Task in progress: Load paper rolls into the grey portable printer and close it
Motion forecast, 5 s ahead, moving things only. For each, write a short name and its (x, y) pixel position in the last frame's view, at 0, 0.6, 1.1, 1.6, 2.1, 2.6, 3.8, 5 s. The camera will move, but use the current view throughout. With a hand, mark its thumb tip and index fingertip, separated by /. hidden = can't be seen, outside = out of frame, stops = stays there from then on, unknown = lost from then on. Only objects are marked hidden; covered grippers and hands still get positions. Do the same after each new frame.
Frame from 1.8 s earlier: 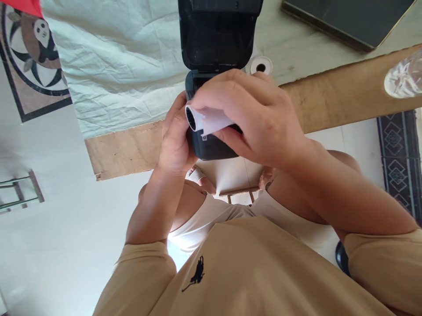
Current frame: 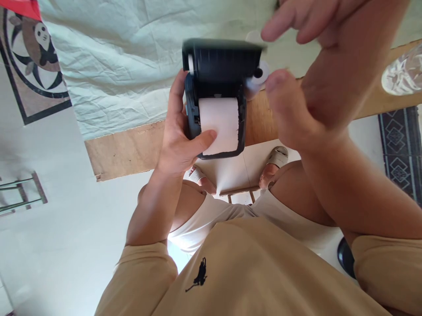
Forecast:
grey portable printer: (216, 104) (214, 113) (214, 110) (209, 107) (210, 107) (215, 106) (218, 111) (216, 110)
thin paper roll with wide black core: (219, 112) hidden hidden hidden hidden (216, 103) (331, 21) (297, 40)
left hand: (216, 132)/(193, 71) (201, 114)/(209, 98) unknown

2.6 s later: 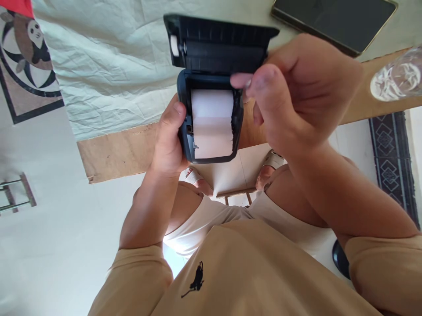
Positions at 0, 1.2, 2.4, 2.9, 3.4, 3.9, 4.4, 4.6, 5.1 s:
grey portable printer: (210, 109) (214, 113) (212, 112) (212, 112) (213, 113) (213, 112) (216, 112) (217, 114) (212, 114)
thin paper roll with wide black core: (212, 105) (321, 30) (290, 47) stops
thick paper roll with narrow core: (251, 80) (251, 80) (251, 80) (258, 95) (261, 96) (257, 98) (227, 101) (225, 99) (212, 121)
left hand: (169, 97)/(208, 80) (174, 99)/(205, 101) (163, 96)/(206, 98) (167, 96)/(205, 97) (172, 97)/(205, 98) (166, 94)/(206, 100) (192, 99)/(207, 108) (193, 108)/(206, 105) (187, 122)/(198, 85)

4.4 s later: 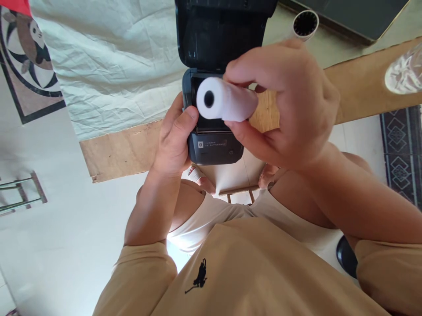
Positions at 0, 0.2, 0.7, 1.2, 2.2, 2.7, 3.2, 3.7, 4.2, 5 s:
grey portable printer: (216, 110) (217, 113) (211, 113) (216, 111) (215, 116) (215, 118) (213, 109) (210, 112) (210, 113) (211, 109)
thick paper roll with narrow core: (226, 99) (224, 96) (212, 120) (218, 118) hidden hidden hidden hidden hidden (211, 110)
left hand: (190, 97)/(207, 106) (191, 106)/(205, 102) (185, 121)/(197, 82) (213, 151)/(192, 73) (189, 138)/(188, 76) (181, 118)/(193, 78) (165, 98)/(195, 70) (151, 96)/(205, 100) (166, 89)/(200, 97) (188, 98)/(202, 103)
right hand: (237, 113)/(227, 80) (236, 106)/(226, 99) (225, 133)/(229, 137) (250, 104)/(256, 86) (228, 119)/(228, 71) (224, 128)/(220, 79) (225, 125)/(220, 67) (222, 125)/(218, 69) (217, 138)/(220, 65) (269, 48)/(273, 57)

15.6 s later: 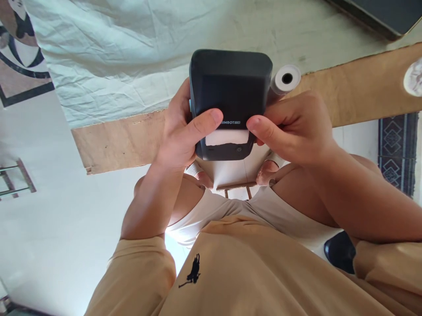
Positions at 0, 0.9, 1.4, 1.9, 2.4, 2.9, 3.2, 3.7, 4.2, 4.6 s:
grey portable printer: (229, 104) (229, 92) (221, 90) (228, 95) (226, 93) (227, 97) (222, 93) stops
thin paper roll with wide black core: hidden hidden hidden hidden (231, 92) (240, 105) (280, 77) (336, 38) (342, 30) (342, 30)
thick paper roll with narrow core: (283, 84) (283, 84) (283, 84) (283, 84) (283, 84) (283, 84) (283, 84) (283, 84) (280, 86) (283, 97)
left hand: (215, 109)/(222, 90) (182, 76)/(216, 45) (160, 69)/(214, 67) (184, 72)/(219, 76) (163, 76)/(222, 72) (196, 88)/(218, 87) (169, 73)/(214, 74) (177, 73)/(220, 67) (175, 72)/(220, 69) (177, 86)/(216, 73)
right hand: (245, 122)/(274, 142) (244, 111)/(267, 141) (240, 125)/(261, 133) (246, 123)/(286, 145) (259, 89)/(244, 94) (245, 122)/(239, 97) unknown

